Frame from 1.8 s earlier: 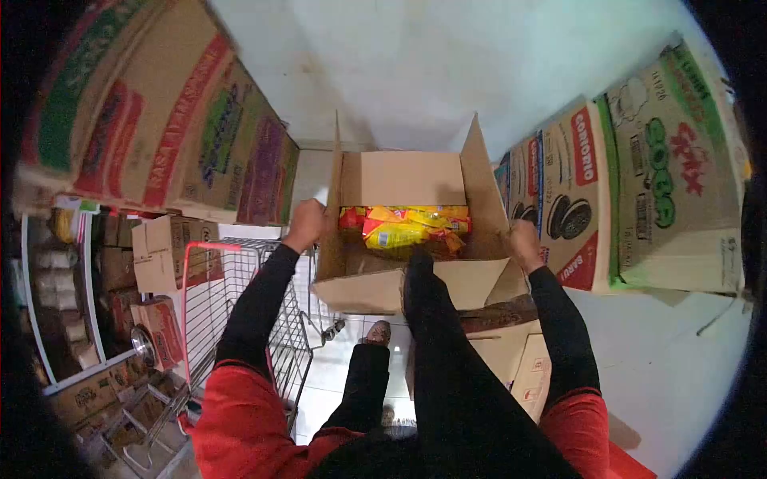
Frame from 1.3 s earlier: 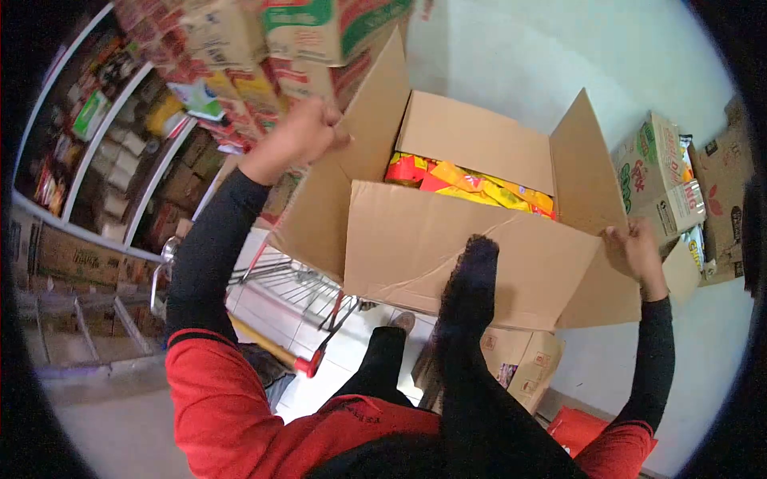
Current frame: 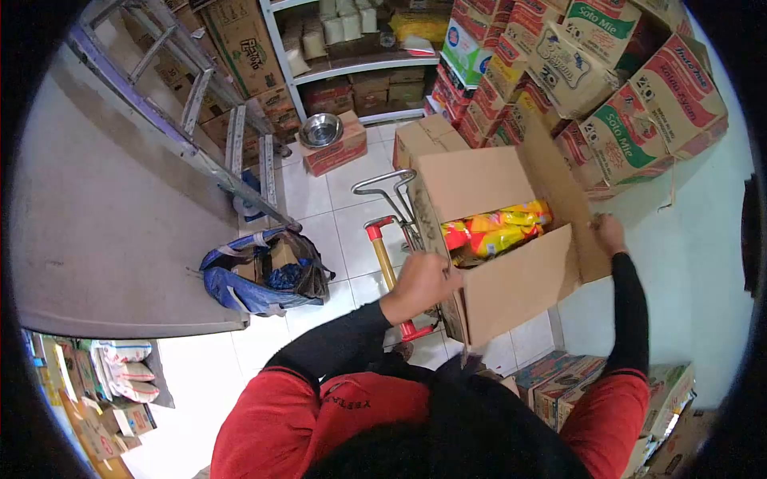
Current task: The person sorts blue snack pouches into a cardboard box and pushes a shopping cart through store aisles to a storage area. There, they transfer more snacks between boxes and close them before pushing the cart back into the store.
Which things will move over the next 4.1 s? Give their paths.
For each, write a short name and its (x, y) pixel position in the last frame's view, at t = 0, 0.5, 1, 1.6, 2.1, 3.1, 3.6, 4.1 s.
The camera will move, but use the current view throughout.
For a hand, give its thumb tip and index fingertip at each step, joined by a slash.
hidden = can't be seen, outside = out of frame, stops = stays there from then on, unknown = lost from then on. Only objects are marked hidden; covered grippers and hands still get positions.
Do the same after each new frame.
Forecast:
large cardboard snack box marked JANGAN DIBANTING: (503, 234) (490, 232) (469, 254) (360, 335) (294, 395) (167, 433) (166, 425) hidden
metal shopping cart with red and yellow handle: (407, 245) (415, 265) (408, 313) (309, 377) (258, 410) (148, 416) (144, 396) hidden
left hand: (457, 278)/(440, 281) (391, 193)/(394, 179) (345, 273)/(354, 268) (223, 476)/outside (172, 452)/(172, 450) (102, 389)/(106, 394) unknown
right hand: (592, 227)/(596, 226) (472, 278)/(493, 252) (405, 360)/(422, 352) (301, 411)/(316, 412) (253, 439)/(265, 442) (167, 419)/(177, 428) (135, 397)/(141, 404) unknown

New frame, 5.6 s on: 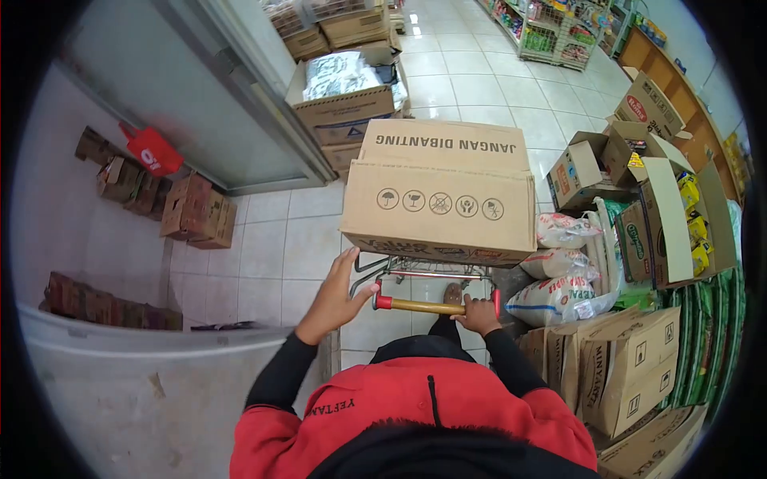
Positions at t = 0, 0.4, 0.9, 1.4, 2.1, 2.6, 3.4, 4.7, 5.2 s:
large cardboard snack box marked JANGAN DIBANTING: (441, 189) (462, 159) (472, 97) (474, 47) outside outside outside outside outside
metal shopping cart with red and yellow handle: (437, 275) (456, 237) (471, 157) (481, 87) (464, 15) outside outside outside outside
left hand: (364, 280)/(354, 247) (403, 192)/(407, 186) (433, 86)/(437, 88) (451, 24)/(454, 28) outside outside outside outside unknown
right hand: (454, 317)/(471, 303) (494, 265)/(493, 261) (509, 175)/(511, 173) (509, 95)/(513, 90) outside outside outside outside unknown

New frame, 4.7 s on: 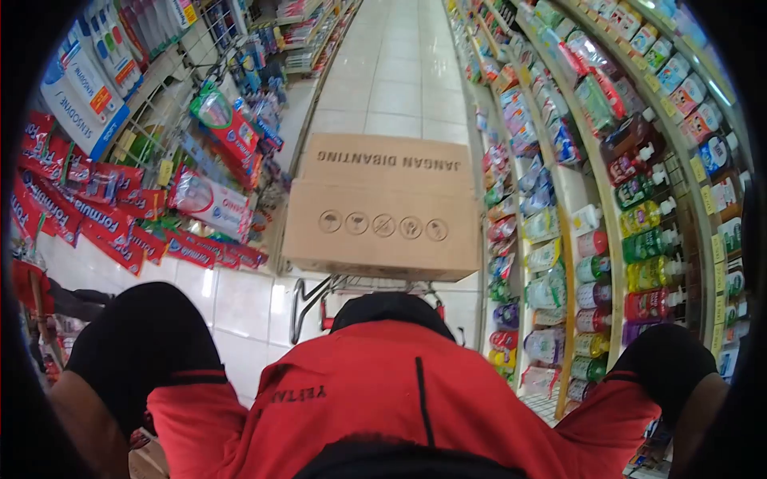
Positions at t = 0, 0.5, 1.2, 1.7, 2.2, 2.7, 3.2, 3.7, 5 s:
large cardboard snack box marked JANGAN DIBANTING: (383, 208) (383, 208) (383, 208) (383, 208) (383, 208) (380, 169) (388, 110) (391, 44) outside
metal shopping cart with red and yellow handle: (381, 286) (381, 286) (381, 286) (381, 286) (381, 286) (372, 251) (382, 182) (390, 83) outside

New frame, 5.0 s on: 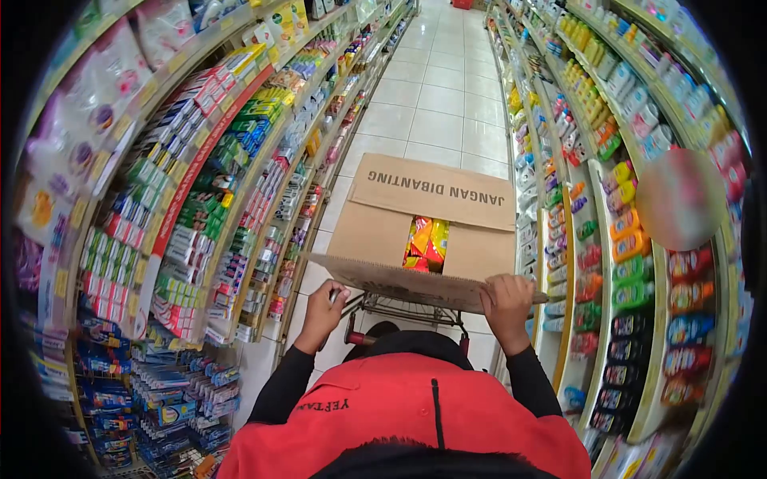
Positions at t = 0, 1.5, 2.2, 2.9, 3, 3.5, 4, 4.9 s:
large cardboard snack box marked JANGAN DIBANTING: (428, 234) (454, 24) (453, 4) outside outside outside outside outside
metal shopping cart with red and yellow handle: (407, 314) (455, 38) (453, 12) outside outside outside outside outside
left hand: (347, 291)/(342, 293) (436, 13)/(436, 16) outside outside outside outside outside outside
right hand: (483, 291)/(491, 284) (478, 58)/(482, 61) (471, 26)/(474, 28) (464, 8)/(467, 9) (464, 6)/(466, 7) outside outside outside

